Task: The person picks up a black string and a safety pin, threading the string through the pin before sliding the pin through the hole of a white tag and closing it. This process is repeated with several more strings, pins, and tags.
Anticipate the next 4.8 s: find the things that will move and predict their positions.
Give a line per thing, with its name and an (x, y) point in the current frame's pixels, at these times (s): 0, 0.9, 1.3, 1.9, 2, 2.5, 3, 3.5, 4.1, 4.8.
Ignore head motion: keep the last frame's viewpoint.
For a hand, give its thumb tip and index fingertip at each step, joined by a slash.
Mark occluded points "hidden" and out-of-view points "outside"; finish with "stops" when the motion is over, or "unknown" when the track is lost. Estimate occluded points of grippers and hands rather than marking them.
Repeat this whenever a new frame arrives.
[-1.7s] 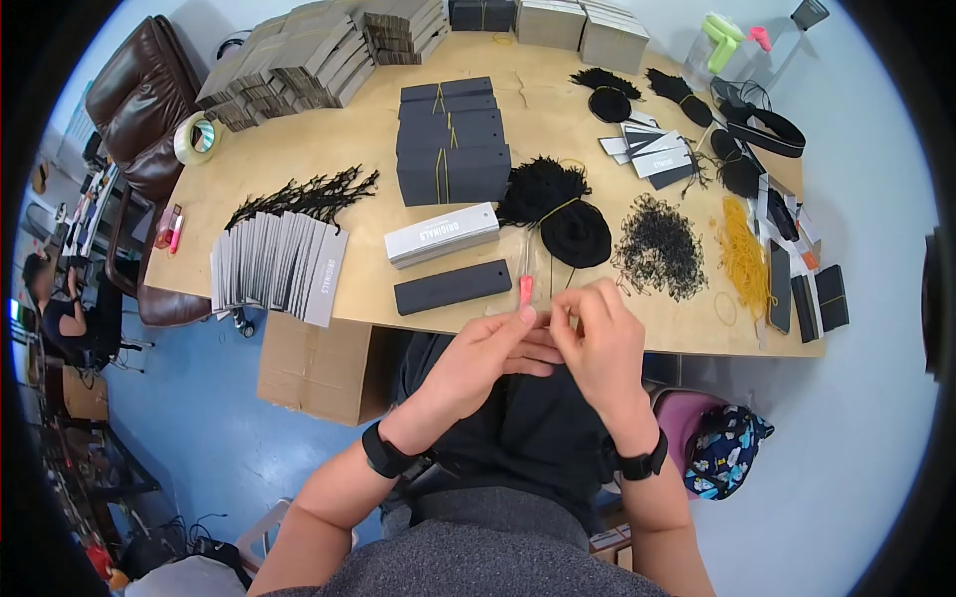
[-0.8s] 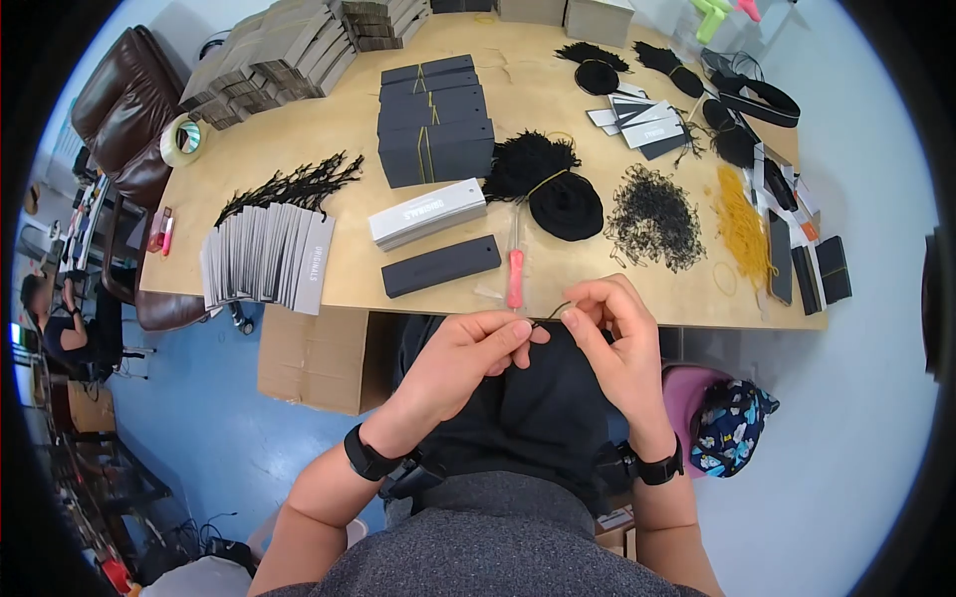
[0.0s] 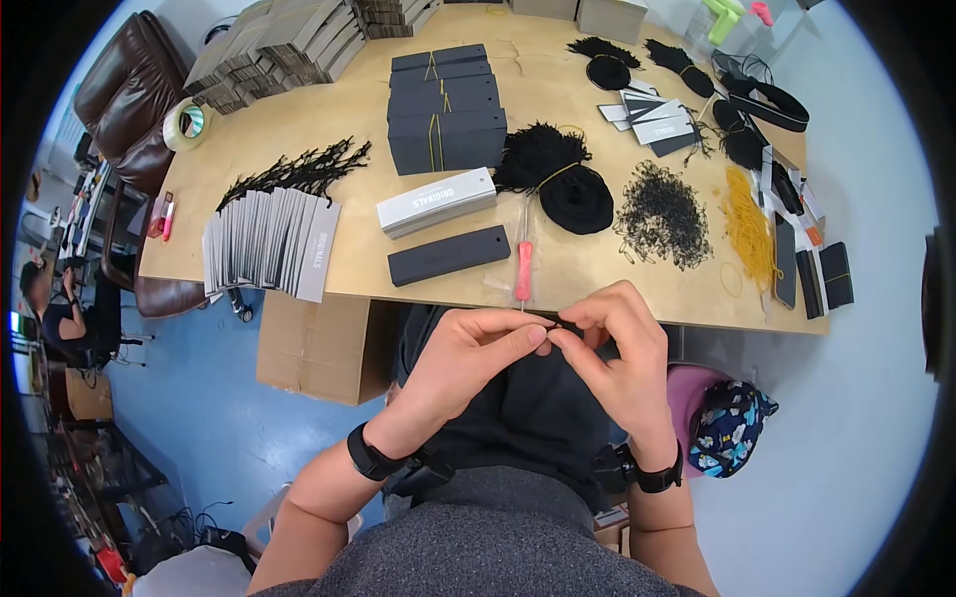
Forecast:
black string: (553, 324) (541, 313) (537, 312) (537, 319) (536, 319) (540, 321) (536, 319) (530, 311) (537, 319) (533, 347)
small black safety pin: hidden (631, 258) (562, 312) (544, 319) (542, 317) (537, 322) (523, 335) (527, 313) (536, 317) (535, 348)
left hand: (537, 332)/(552, 323) (530, 315)/(537, 315) (528, 311)/(535, 312) (528, 319)/(536, 314) (525, 317)/(535, 314) (529, 324)/(538, 324) (509, 329)/(519, 329) (511, 319)/(526, 321) (526, 327)/(530, 315) (523, 341)/(534, 341)
right hand: (561, 331)/(568, 317) (638, 264)/(642, 264) (574, 301)/(566, 321) (552, 314)/(544, 337) (548, 321)/(544, 330) (558, 328)/(565, 318) (568, 312)/(571, 303) (550, 324)/(558, 316) (543, 336)/(554, 324) (547, 351)/(543, 330)

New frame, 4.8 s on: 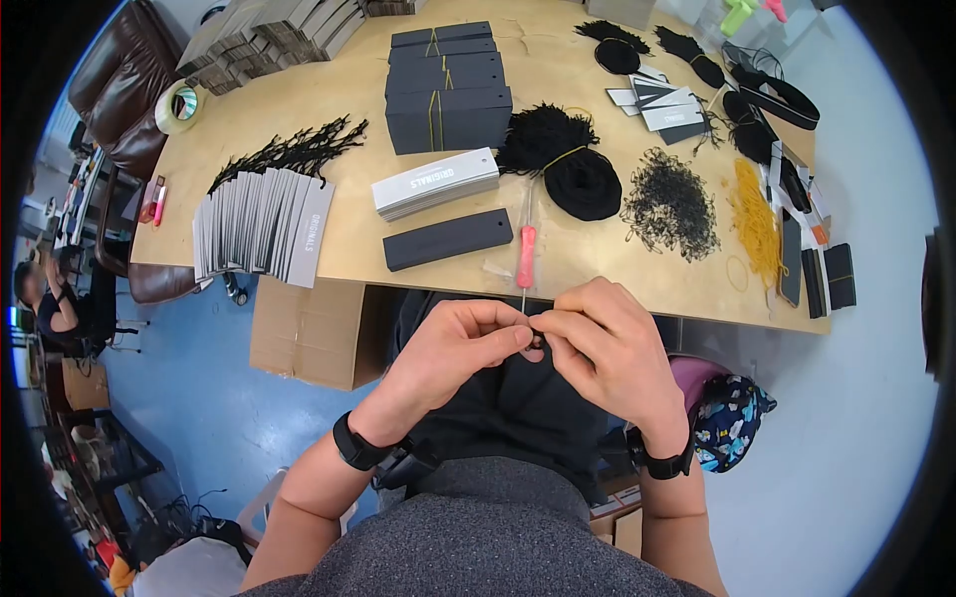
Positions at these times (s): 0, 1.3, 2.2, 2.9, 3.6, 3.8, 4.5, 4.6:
black string: (536, 339) (512, 316) (498, 337) (496, 339) (500, 332) (500, 325) (502, 355) (512, 345)
small black safety pin: (538, 340) hidden hidden hidden hidden hidden (502, 355) (501, 353)
left hand: (526, 332)/(536, 332) (510, 332)/(512, 326) (493, 344)/(496, 338) (484, 350)/(500, 331) (493, 354)/(502, 348) (484, 338)/(490, 336) (494, 353)/(500, 347) (477, 336)/(487, 329)
right hand: (550, 343)/(547, 322) (529, 333)/(525, 314) (499, 343)/(503, 334) (499, 343)/(509, 342) (515, 339)/(523, 341) (518, 325)/(522, 316) (516, 359)/(517, 347) (523, 353)/(526, 343)

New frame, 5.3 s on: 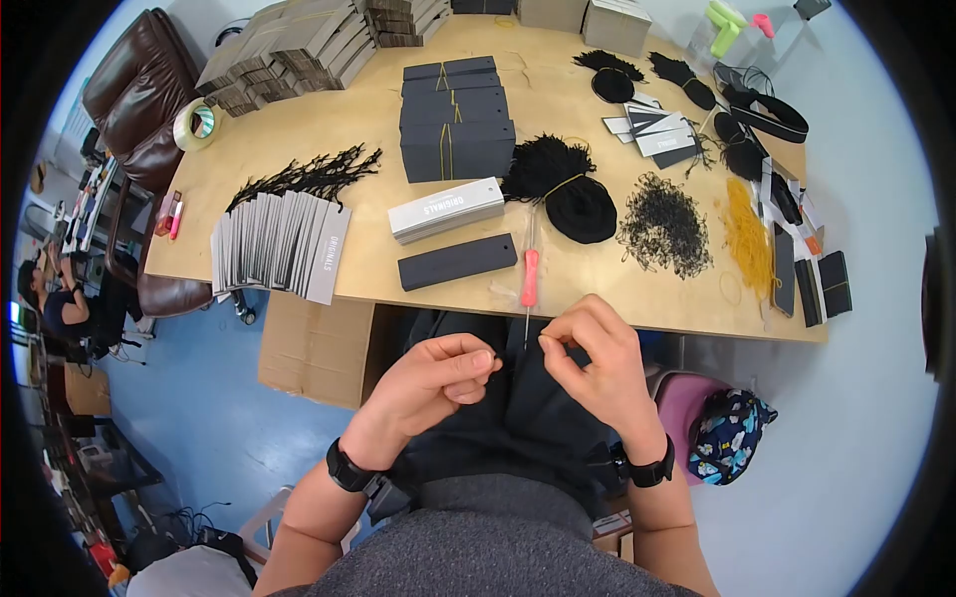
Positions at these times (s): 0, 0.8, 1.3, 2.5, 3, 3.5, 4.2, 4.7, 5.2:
black string: (499, 357) (525, 347) (516, 356) (515, 349) (512, 356) (507, 356) (513, 355) (512, 361) (510, 364)
small black safety pin: (497, 357) (524, 347) (516, 356) (518, 347) (512, 356) (507, 356) (515, 355) (512, 361) (510, 364)
left hand: (483, 353)/(496, 355) (514, 351)/(519, 339) (507, 355)/(518, 357) (505, 356)/(512, 347) (503, 361)/(508, 353) (501, 363)/(504, 357) (504, 361)/(511, 353) (507, 364)/(510, 362) (503, 371)/(510, 363)
right hand: (547, 343)/(555, 339) (542, 355)/(547, 348) (531, 359)/(525, 343) (533, 354)/(529, 334) (526, 360)/(522, 343) (526, 360)/(521, 342) (526, 363)/(530, 351) (532, 362)/(521, 337) (525, 370)/(518, 351)

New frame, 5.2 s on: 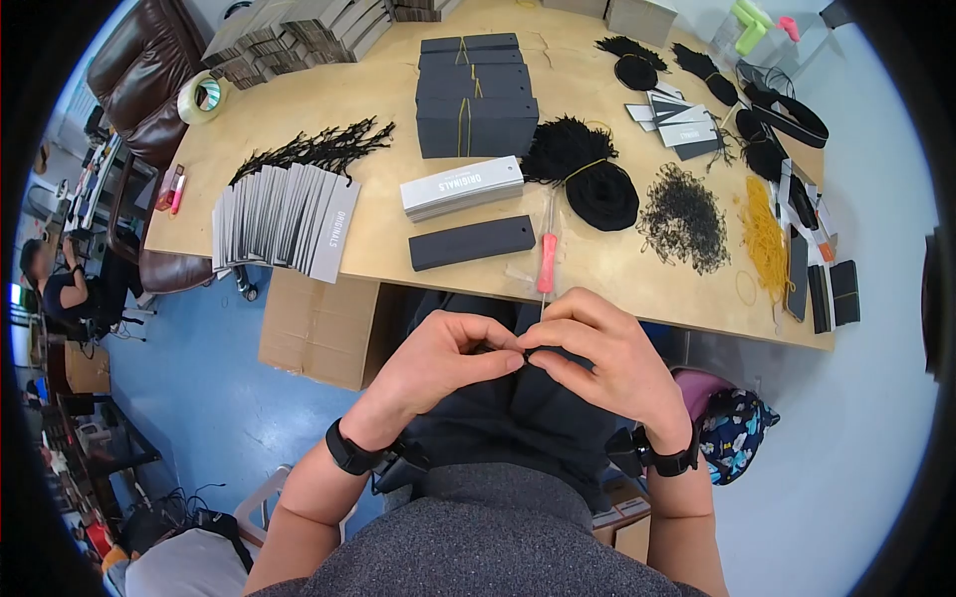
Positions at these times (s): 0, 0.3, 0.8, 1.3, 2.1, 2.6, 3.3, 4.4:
black string: (526, 354) (526, 345) (538, 330) (535, 328) (531, 347) (525, 349) (521, 348) (517, 346)
small black safety pin: (526, 354) (527, 345) (538, 330) (537, 331) (532, 349) (525, 349) (521, 350) (518, 346)
left hand: (517, 361)/(524, 352) (512, 350)/(519, 342) (525, 332)/(534, 312) (524, 335)/(528, 326) (519, 351)/(525, 348) (514, 351)/(523, 346) (510, 354)/(516, 346) (507, 351)/(510, 345)
right hand: (541, 361)/(535, 341) (551, 354)/(556, 341) (551, 345)/(560, 341) (554, 336)/(557, 318) (545, 351)/(546, 332) (544, 350)/(541, 335) (543, 347)/(538, 327) (529, 351)/(538, 340)

